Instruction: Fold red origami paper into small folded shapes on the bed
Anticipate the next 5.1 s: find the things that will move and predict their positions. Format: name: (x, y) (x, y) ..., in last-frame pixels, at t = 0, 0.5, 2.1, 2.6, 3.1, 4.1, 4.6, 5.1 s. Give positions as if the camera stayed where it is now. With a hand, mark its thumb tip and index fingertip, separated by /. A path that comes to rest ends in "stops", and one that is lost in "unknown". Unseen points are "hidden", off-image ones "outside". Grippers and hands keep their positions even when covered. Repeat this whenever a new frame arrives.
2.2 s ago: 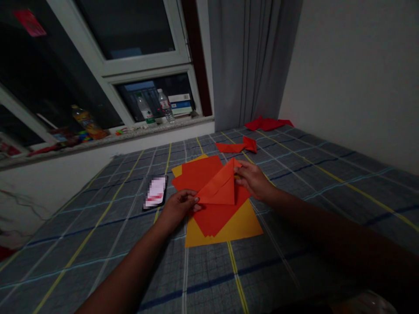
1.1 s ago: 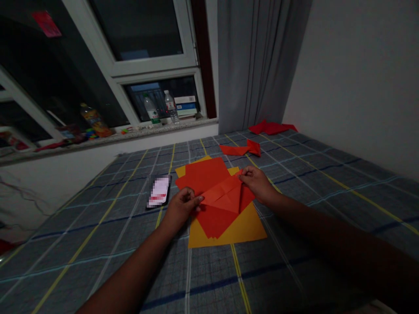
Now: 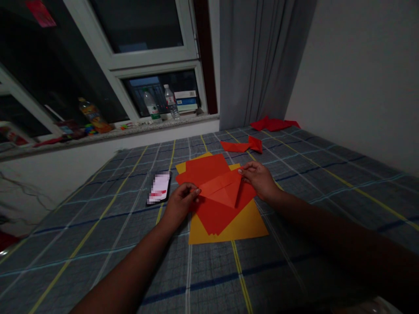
red folded origami paper: (225, 189) (223, 189) (224, 191) (228, 190) (230, 220) (218, 199) (223, 195) (223, 189)
left hand: (201, 190)/(198, 192) (202, 191)/(197, 189) (203, 193)/(201, 185) (203, 194)/(202, 185) (221, 210)/(223, 213) (222, 210)/(216, 207) (220, 208)/(211, 191) (229, 211)/(216, 182)
right hand: (239, 171)/(245, 169) (237, 173)/(237, 167) (238, 172)/(238, 168) (239, 171)/(239, 167) (228, 185)/(224, 180) (218, 205)/(213, 193) (223, 198)/(221, 192) (224, 194)/(220, 188)

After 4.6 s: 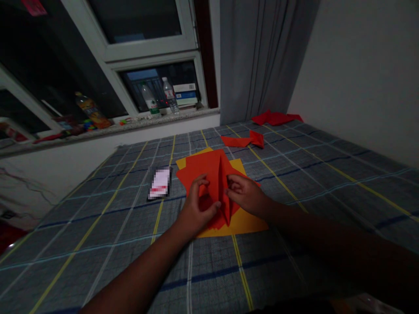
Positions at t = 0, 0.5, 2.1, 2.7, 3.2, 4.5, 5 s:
red folded origami paper: (223, 189) (223, 184) (210, 179) (211, 181) (215, 191) (219, 199) (222, 199)
left hand: (220, 202)/(211, 185) (229, 205)/(216, 176) (207, 188)/(195, 173) (198, 182)/(191, 170) (206, 190)/(206, 185) (207, 203)/(217, 187) (208, 204)/(218, 188)
right hand: (223, 193)/(221, 186) (224, 189)/(220, 182) (219, 194)/(219, 176) (225, 191)/(227, 184) (229, 194)/(224, 185) (224, 199)/(215, 190) (235, 199)/(238, 202)

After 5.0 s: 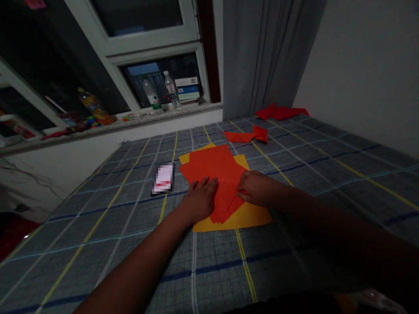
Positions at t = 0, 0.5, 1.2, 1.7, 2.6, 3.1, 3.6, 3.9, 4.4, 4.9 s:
red folded origami paper: (225, 194) (221, 193) (221, 194) (222, 193) (222, 195) (218, 197) (216, 198) (220, 198) (223, 193) (226, 192)
left hand: (210, 199)/(221, 184) (207, 198)/(211, 198) (216, 215)/(212, 205) (210, 190)/(210, 196) (214, 193)/(213, 193) (210, 193)/(210, 186) (196, 198)/(208, 190) (209, 205)/(222, 194) (213, 209)/(221, 194) (212, 208)/(219, 194)
right hand: (238, 194)/(240, 197) (230, 205)/(223, 191) (228, 209)/(226, 199) (227, 186)/(228, 189) (228, 185)/(232, 184) (222, 203)/(217, 195) (225, 204)/(217, 195) (227, 203)/(220, 195) (228, 201)/(221, 188) (242, 187)/(248, 185)

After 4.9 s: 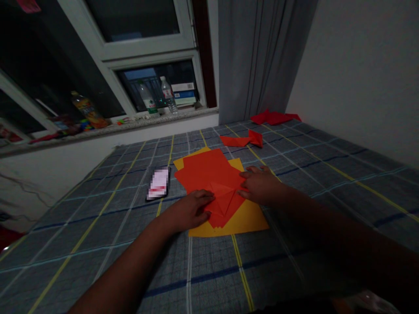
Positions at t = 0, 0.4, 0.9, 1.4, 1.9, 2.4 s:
red folded origami paper: (223, 196) (214, 190) (217, 191) (216, 193) (217, 190) (216, 198)
left hand: (208, 213)/(215, 199) (200, 191)/(206, 191) (208, 193)/(206, 195) (201, 193)/(204, 190) (208, 195)/(212, 185) (213, 201)/(216, 196)
right hand: (238, 191)/(244, 189) (230, 192)/(228, 193) (225, 188)/(230, 187) (232, 186)/(229, 184) (225, 194)/(222, 184) (225, 193)/(224, 194)

